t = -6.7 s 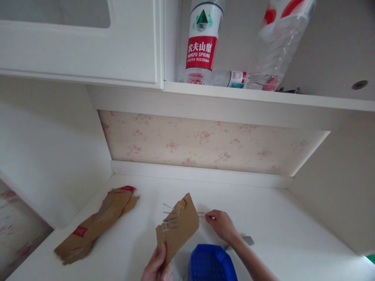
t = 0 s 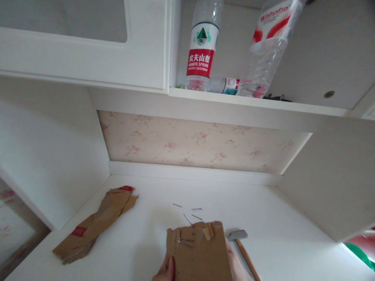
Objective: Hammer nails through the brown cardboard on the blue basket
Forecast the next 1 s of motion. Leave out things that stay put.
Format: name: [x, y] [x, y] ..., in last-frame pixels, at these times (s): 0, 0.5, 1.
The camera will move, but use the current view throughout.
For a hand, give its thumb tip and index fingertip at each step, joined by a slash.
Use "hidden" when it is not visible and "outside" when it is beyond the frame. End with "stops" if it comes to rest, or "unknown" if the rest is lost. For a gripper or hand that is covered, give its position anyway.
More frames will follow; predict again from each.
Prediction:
small brown cardboard piece with holes: [198, 254] [191, 244] [187, 237]
right hand: [206, 243]/[197, 244] [208, 209]/[210, 213] [202, 212]/[205, 216]

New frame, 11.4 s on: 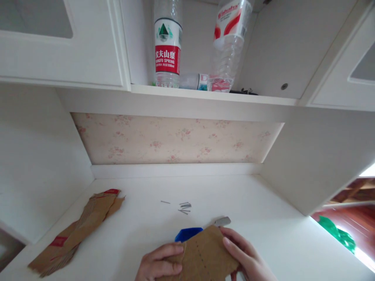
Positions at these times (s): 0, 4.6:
small brown cardboard piece with holes: [202, 256] [189, 253]
right hand: [224, 236]/[216, 232] [199, 231]/[195, 238]

